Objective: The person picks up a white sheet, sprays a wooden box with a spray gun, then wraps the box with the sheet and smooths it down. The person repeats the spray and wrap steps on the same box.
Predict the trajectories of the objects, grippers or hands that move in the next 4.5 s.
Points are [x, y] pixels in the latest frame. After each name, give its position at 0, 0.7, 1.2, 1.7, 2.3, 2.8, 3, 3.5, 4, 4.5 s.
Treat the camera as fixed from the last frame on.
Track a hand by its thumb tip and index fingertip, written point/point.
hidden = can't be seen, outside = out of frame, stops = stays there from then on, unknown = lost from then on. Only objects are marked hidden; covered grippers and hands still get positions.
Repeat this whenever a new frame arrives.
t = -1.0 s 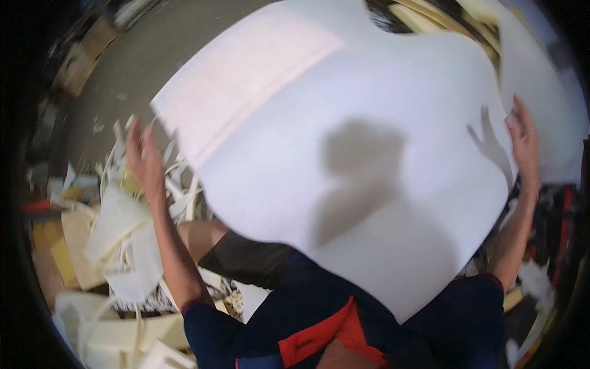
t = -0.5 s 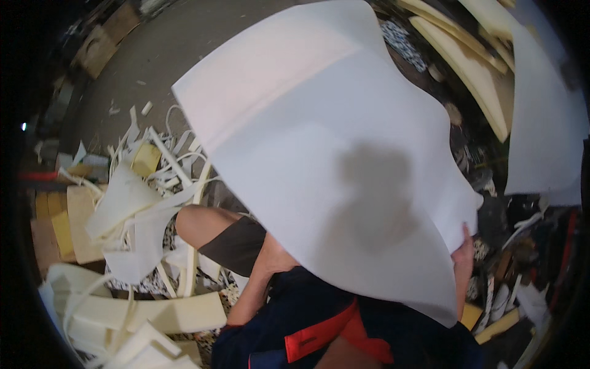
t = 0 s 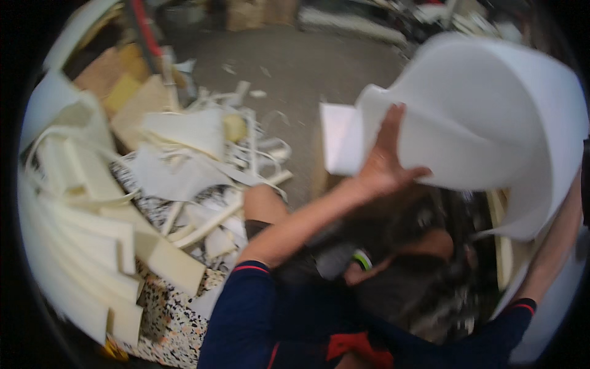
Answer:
large white foam sheet: [484, 120] [382, 130] [384, 153] [390, 152] [384, 129] [442, 119] [442, 120] [445, 118] [452, 126] [377, 96]
metal spray gun: hidden [429, 217] [429, 217] [429, 217] [421, 233] [375, 207] [354, 175] [357, 159] [372, 160] [417, 171]
left hand: [426, 168]/[404, 105] [343, 124]/[339, 114] [303, 197]/[285, 177] [300, 157]/[301, 148] [326, 128]/[325, 120] [329, 106]/[329, 100] [328, 103]/[328, 97] [327, 96]/[328, 91] [320, 89]/[321, 85] [305, 85]/[306, 82]
right hand: [558, 117]/[551, 111] [476, 176]/[479, 168] [444, 232]/[451, 226] [421, 233]/[437, 226] [436, 232]/[437, 234] [381, 215]/[383, 210] [356, 180]/[360, 175] [361, 153]/[357, 162] [380, 155]/[373, 167] [435, 167]/[422, 170]

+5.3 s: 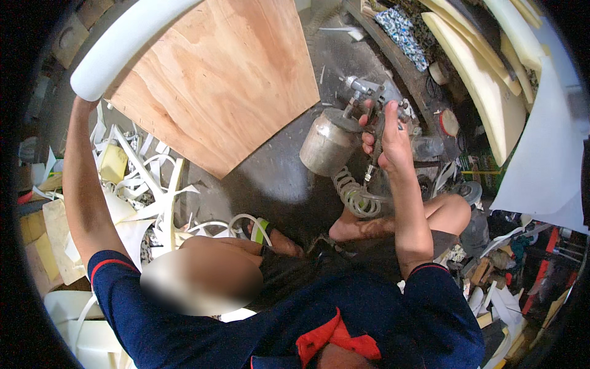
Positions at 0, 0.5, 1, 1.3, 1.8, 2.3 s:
large white foam sheet: [131, 35] [101, 49] [90, 66] [111, 42] outside outside
metal spray gun: [348, 125] [362, 153] [340, 161] [311, 185] [278, 196] [244, 168]
left hand: [106, 72]/[108, 64] [100, 71]/[101, 61] [99, 77]/[99, 64] [100, 77]/[100, 62] [110, 74]/[110, 54] [109, 79]/[119, 61]
right hand: [395, 99]/[367, 104] [376, 139]/[369, 143] [342, 157]/[347, 149] [312, 188]/[316, 174] [279, 212]/[275, 191] [244, 185]/[242, 163]

